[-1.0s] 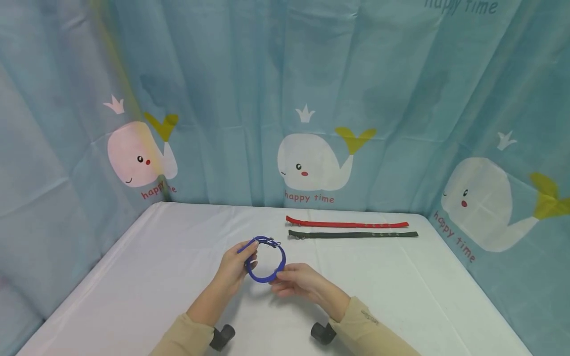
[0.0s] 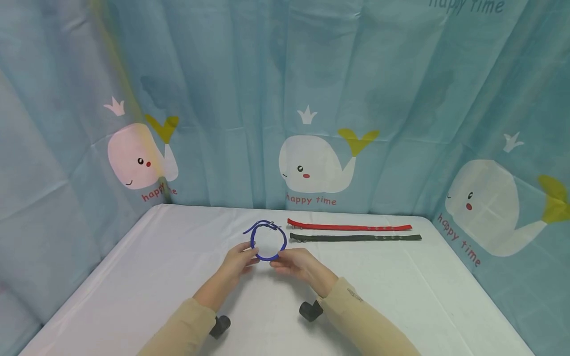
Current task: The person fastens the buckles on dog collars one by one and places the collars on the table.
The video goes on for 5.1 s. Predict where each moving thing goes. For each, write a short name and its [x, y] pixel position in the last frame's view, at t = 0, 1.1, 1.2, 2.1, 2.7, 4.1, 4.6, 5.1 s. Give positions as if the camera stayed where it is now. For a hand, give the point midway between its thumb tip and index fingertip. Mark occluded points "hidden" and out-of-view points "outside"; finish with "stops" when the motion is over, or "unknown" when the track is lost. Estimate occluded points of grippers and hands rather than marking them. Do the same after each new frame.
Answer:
blue dog collar: [268, 241] [262, 229] stops
left hand: [248, 248] [247, 239] [247, 238] [250, 240] [244, 241] [269, 245] [275, 246] [278, 245]
right hand: [271, 256] [265, 243] [266, 242] [265, 241] [269, 240] [355, 243] [371, 243] [390, 246]

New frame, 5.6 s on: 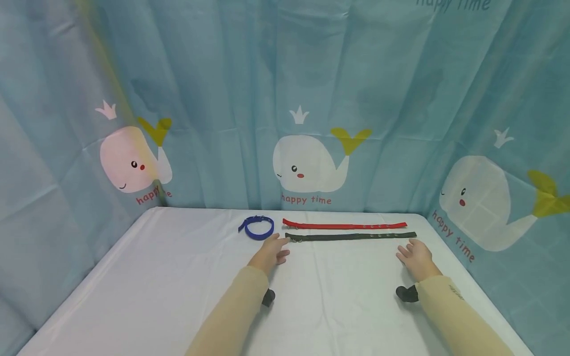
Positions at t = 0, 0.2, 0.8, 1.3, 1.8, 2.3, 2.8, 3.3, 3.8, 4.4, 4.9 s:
dark green dog collar: [350, 236] [350, 236] [350, 236] [353, 237] [355, 237] [356, 238] [356, 250] [352, 255] [344, 254] [333, 262] [324, 268]
left hand: [277, 240] [280, 239] [281, 239] [282, 241] [288, 243] [291, 244] [292, 240] [284, 238] [276, 239] [264, 242] [257, 242]
right hand: [413, 242] [427, 240] [428, 234] [411, 234] [407, 232] [403, 231] [410, 231] [405, 230] [395, 234] [384, 236] [374, 238]

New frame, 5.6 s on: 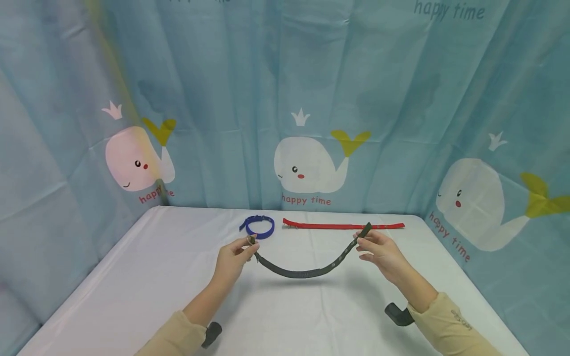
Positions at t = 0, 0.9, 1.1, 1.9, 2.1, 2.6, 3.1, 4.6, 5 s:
dark green dog collar: [312, 273] [304, 283] [303, 283] [300, 288] stops
left hand: [252, 244] [254, 243] [255, 243] [266, 245] [268, 246] [274, 248] [278, 251] [282, 247] [286, 249]
right hand: [351, 238] [333, 239] [329, 239] [310, 245] [307, 247] [302, 252] [298, 255] stops

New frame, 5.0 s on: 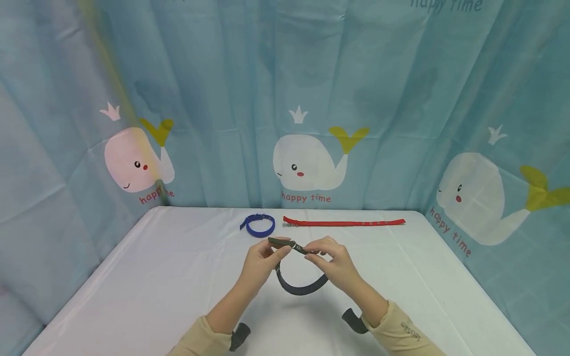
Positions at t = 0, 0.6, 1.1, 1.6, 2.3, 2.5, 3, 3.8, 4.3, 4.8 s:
dark green dog collar: [301, 289] [300, 288] [297, 290] [298, 285] [301, 291] [298, 291] [290, 282] [285, 277] [284, 271] [284, 267]
left hand: [285, 247] [292, 256] [293, 264] [298, 264] [304, 266] [301, 264] [289, 255] [284, 257] stops
right hand: [300, 256] [291, 244] [281, 252] [281, 242] [282, 245] [288, 246] [301, 235] [307, 244] [306, 256] [302, 263]

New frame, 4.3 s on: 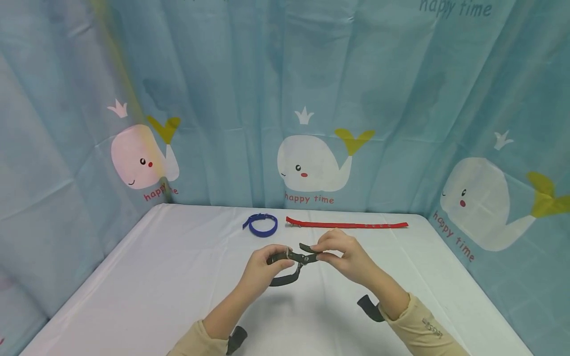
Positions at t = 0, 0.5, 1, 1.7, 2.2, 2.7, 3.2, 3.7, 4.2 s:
left hand: [287, 258] [288, 261] [288, 262] [287, 262] [281, 260] [287, 253] [292, 259] [294, 264] [296, 266]
right hand: [310, 257] [306, 264] [303, 267] [298, 263] [296, 258] [297, 256] [290, 251] [284, 258] [284, 249]

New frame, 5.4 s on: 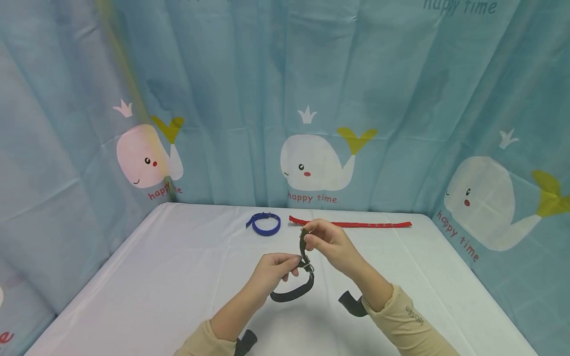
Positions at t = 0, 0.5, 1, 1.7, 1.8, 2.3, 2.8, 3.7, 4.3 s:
dark green dog collar: [294, 280] [293, 282] [293, 283] [290, 284] [290, 284] [290, 284] [296, 278] [286, 267] [287, 267]
left hand: [296, 263] [297, 265] [296, 264] [293, 261] [290, 259] [285, 258] [287, 261] [284, 255] [285, 255]
right hand: [297, 239] [297, 241] [296, 243] [293, 247] [292, 249] [291, 252] [297, 250] [301, 255] [301, 256]

